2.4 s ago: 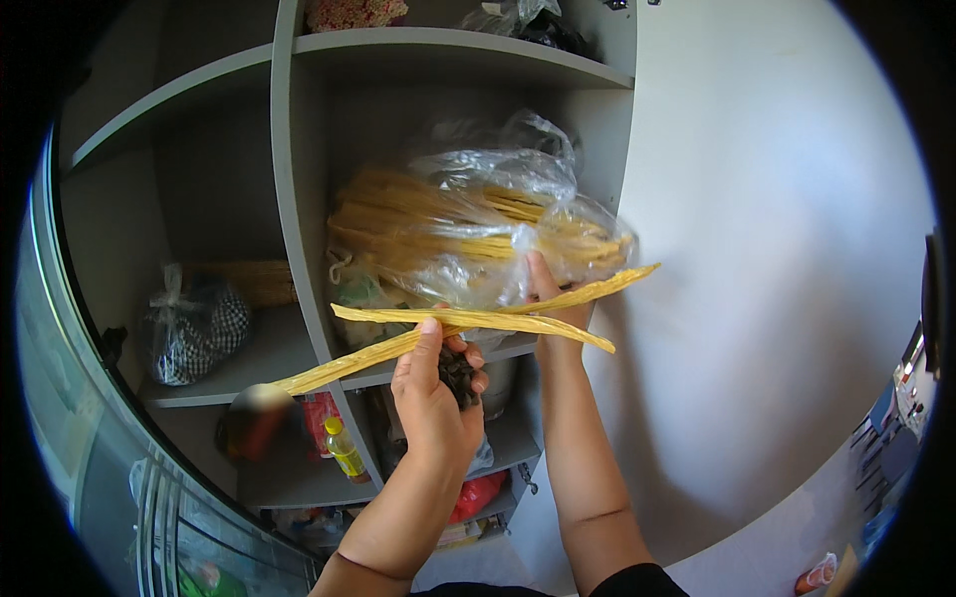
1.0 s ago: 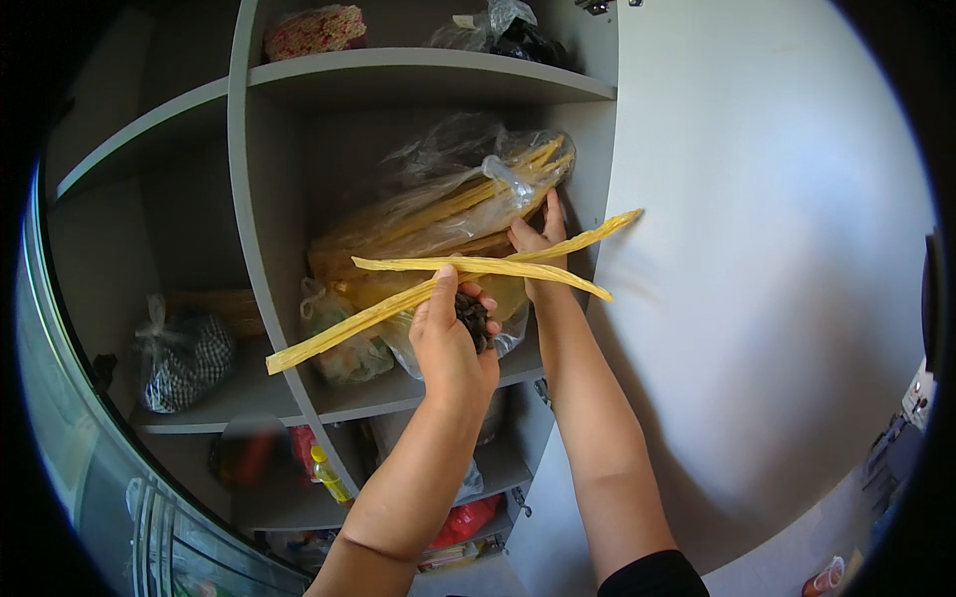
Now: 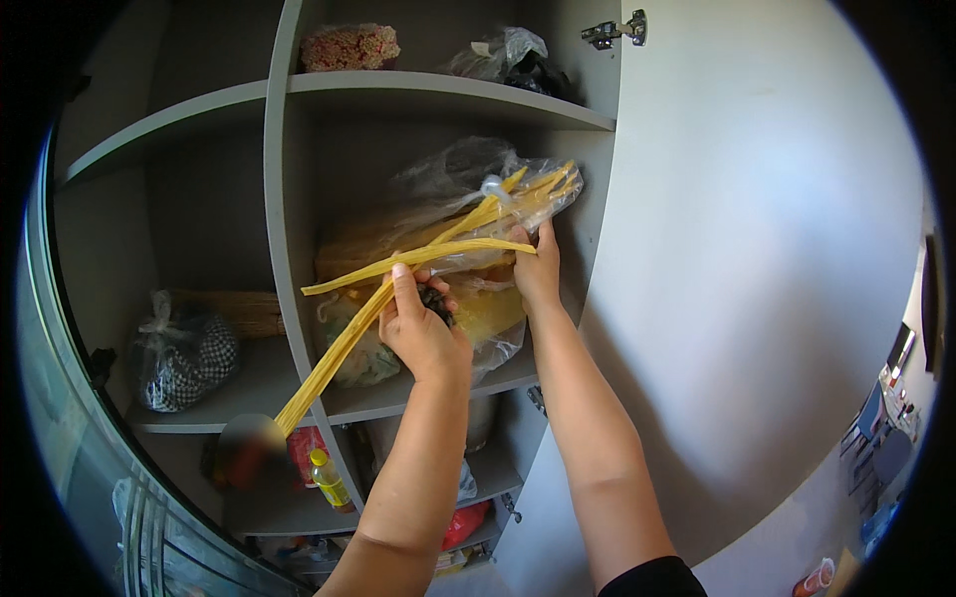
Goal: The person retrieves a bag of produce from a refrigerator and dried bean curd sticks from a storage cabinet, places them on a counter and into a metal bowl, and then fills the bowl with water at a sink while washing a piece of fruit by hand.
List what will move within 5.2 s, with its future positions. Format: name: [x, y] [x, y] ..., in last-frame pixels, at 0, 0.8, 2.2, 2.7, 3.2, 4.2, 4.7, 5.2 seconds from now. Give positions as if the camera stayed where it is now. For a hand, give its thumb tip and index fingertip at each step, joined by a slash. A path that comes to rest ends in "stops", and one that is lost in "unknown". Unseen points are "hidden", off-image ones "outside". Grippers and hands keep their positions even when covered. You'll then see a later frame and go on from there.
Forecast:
clear plastic bag of dried bean curd sticks: [456, 221] [433, 205] [433, 223] [450, 214] [449, 216] [434, 208] [442, 215] [426, 238]
dried bean curd sticks: [411, 260] [393, 236] [379, 271] [386, 262] [387, 260] [377, 253] [384, 251] [427, 391]
handful of dried black fungus: [436, 303] [413, 267] [400, 316] [407, 301] [406, 299] [399, 291] [402, 289] [438, 439]
left hand: [398, 268]/[410, 268] [381, 244]/[392, 248] [368, 280]/[375, 272] [377, 268]/[384, 267] [376, 265]/[382, 265] [366, 259]/[374, 259] [372, 260]/[379, 259] [398, 400]/[409, 384]
right hand: [516, 228]/[536, 205] [490, 208]/[510, 172] [462, 297]/[461, 290] [451, 282]/[452, 262] [513, 253]/[509, 250] [460, 221]/[488, 183] [488, 248]/[520, 210] [580, 439]/[614, 409]

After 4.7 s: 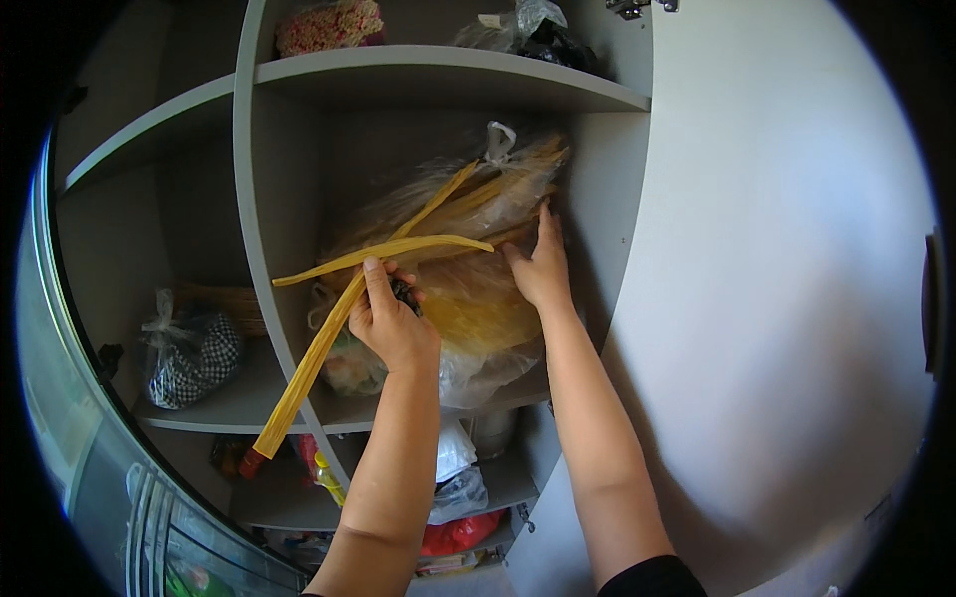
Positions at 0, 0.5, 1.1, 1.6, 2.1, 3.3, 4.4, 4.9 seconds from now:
clear plastic bag of dried bean curd sticks: [456, 209] [440, 234] [440, 234] [440, 234] hidden hidden hidden hidden
dried bean curd sticks: [384, 251] [423, 414] outside outside outside outside hidden outside
handful of dried black fungus: [405, 294] [433, 466] outside outside outside outside hidden outside
white cabinet door: [769, 298] [769, 298] [753, 458] [681, 572] [444, 544] [387, 445] stops
dark-framed glass cabinet door: [87, 433] [87, 433] [87, 433] [87, 433] [87, 433] [87, 433] [114, 524] [205, 392]
left hand: [370, 261]/[379, 259] [389, 422]/[405, 404] outside outside outside outside unknown
right hand: [511, 245]/[548, 204] [595, 479]/[639, 446] [731, 578]/[734, 565] outside outside/[424, 585] outside outside [341, 569]/[351, 551]

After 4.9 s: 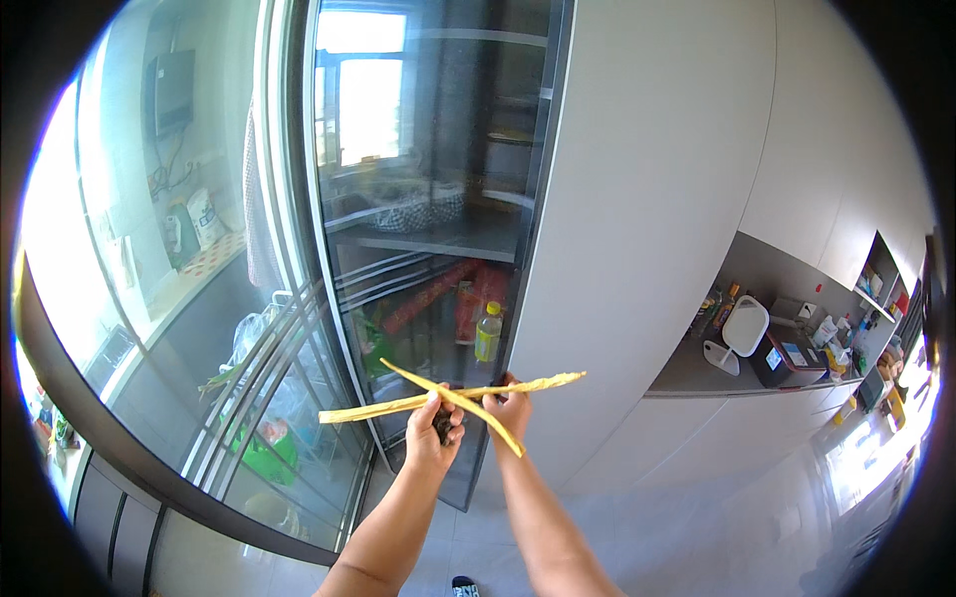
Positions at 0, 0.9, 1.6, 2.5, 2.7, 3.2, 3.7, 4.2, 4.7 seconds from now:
dried bean curd sticks: [448, 396] [443, 372] outside hidden hidden [55, 443] hidden hidden [59, 427]
handful of dried black fungus: [442, 427] [451, 399] outside hidden hidden hidden hidden hidden [59, 426]
left hand: [432, 395]/[442, 389] [437, 372]/[444, 370] outside unknown
right hand: [487, 391]/[501, 377] [486, 394]/[497, 363] outside [88, 514]/[90, 515] [74, 483]/[76, 484] [59, 433]/[61, 434] [69, 411]/[71, 413] [73, 410]/[75, 411] [74, 412]/[77, 407]

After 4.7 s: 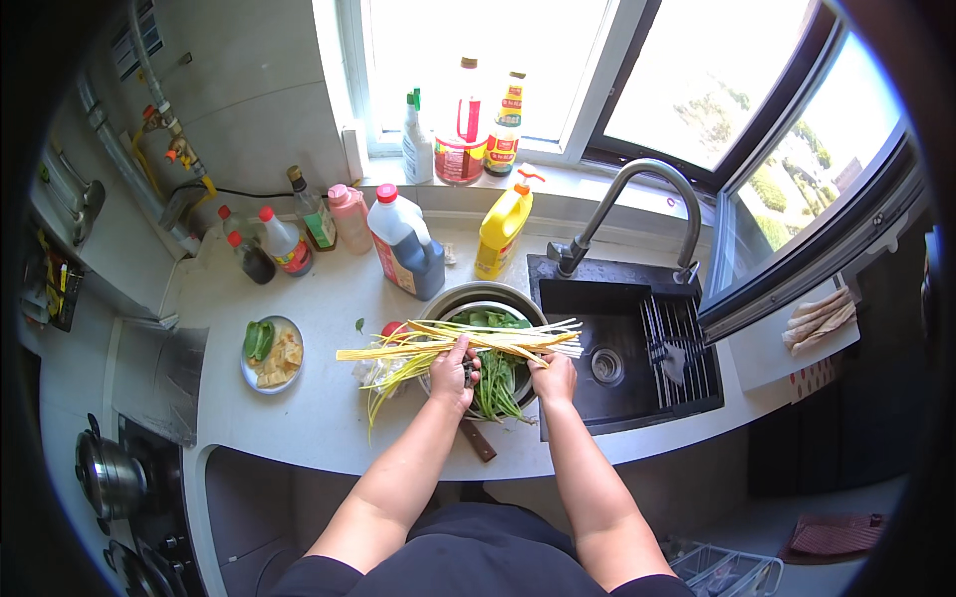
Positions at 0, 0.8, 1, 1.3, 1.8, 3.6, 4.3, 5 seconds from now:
dried bean curd sticks: [456, 345] [420, 335] [353, 322] [300, 281] [300, 277] [456, 351] [442, 356] [441, 350]
handful of dried black fungus: [469, 373] [432, 372] [348, 360] [273, 303] [275, 292] [483, 370] stops
bowl of leafy greens and yellow chives: [485, 355] [444, 349] [377, 341] [322, 306] [332, 298] stops
left hand: [463, 335]/[466, 344] [420, 324]/[426, 335] [354, 313]/[358, 325] [302, 274]/[304, 284] [298, 271]/[301, 283] [457, 345]/[458, 341] [444, 343]/[446, 347] [451, 337]/[450, 341]
right hand: [534, 365]/[548, 355] [502, 366]/[512, 363] [436, 357]/[450, 356] [361, 335]/[376, 335] [359, 329]/[375, 334] [509, 362]/[495, 372] [477, 375]/[469, 383] [477, 372]/[474, 361]

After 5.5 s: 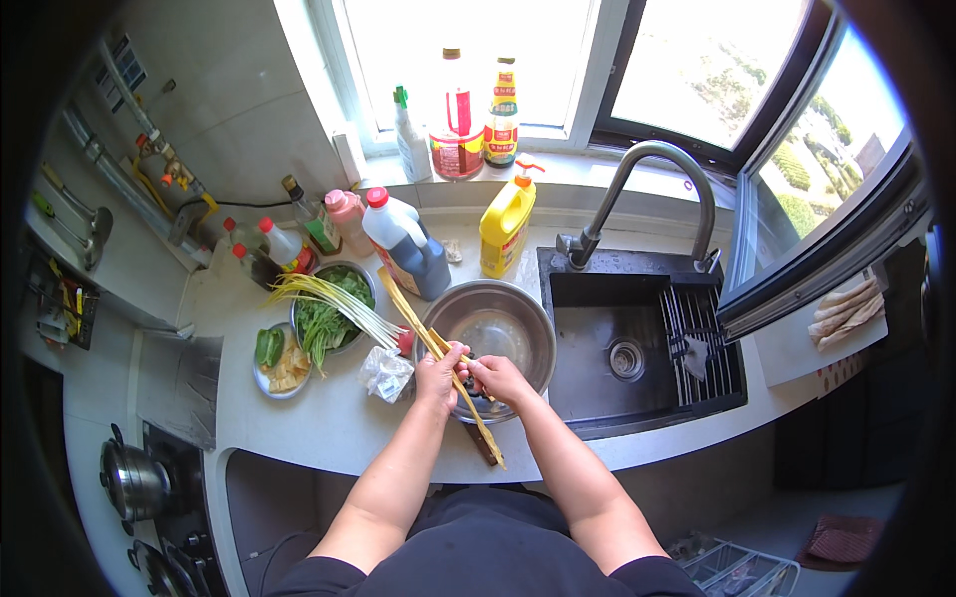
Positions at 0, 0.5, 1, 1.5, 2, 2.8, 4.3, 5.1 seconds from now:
dried bean curd sticks: [441, 358] [438, 360] [420, 355] [415, 334] [402, 381] [408, 388] [461, 373] [475, 367]
left hand: [456, 344]/[454, 344] [456, 348]/[456, 348] [415, 327]/[423, 335] [469, 361]/[463, 339] [460, 368]/[451, 366] [468, 374]/[457, 374] [471, 372]/[458, 374] [482, 365]/[467, 332]
right hand: [469, 365]/[468, 376] [477, 360]/[480, 367] [474, 386]/[468, 403] [491, 366]/[497, 371] [486, 369]/[491, 362] [480, 374]/[486, 372] [478, 372]/[482, 372] [476, 375]/[473, 364]

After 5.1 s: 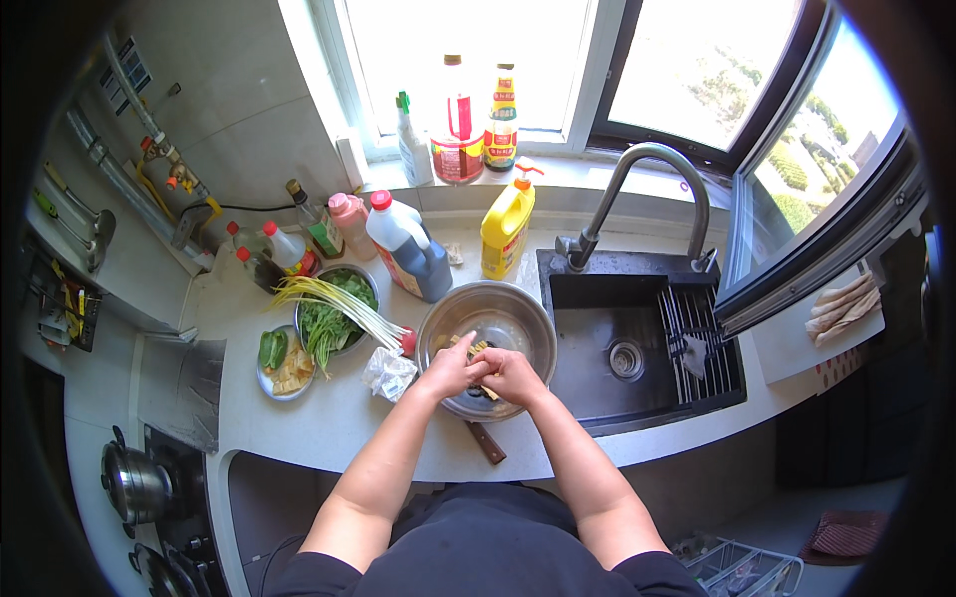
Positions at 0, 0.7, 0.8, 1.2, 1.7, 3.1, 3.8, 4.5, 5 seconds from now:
dried bean curd sticks: [478, 366] [478, 367] [478, 367] [677, 313] stops
large stainless steel bowl: [487, 349] [487, 349] [487, 349] [487, 349] [488, 352] [621, 323] [624, 331] [626, 345] [626, 353]
gray gooseneck faucet: [635, 154] [635, 154] [635, 154] [635, 154] [635, 154] [602, 156] stops
left hand: [484, 364]/[470, 332] [475, 378]/[471, 376] [476, 374]/[472, 375] [461, 355]/[462, 342] [481, 391]/[479, 376] [544, 288]/[535, 258] [569, 319]/[544, 299] [598, 369]/[592, 365] [599, 377]/[593, 372]
right hand: [479, 374]/[476, 363] [481, 376]/[493, 376] [483, 374]/[494, 373] [505, 351]/[514, 349] [527, 388]/[533, 385] [636, 364]/[627, 363] [636, 374]/[628, 371] [637, 386]/[630, 384] [635, 393]/[628, 392]

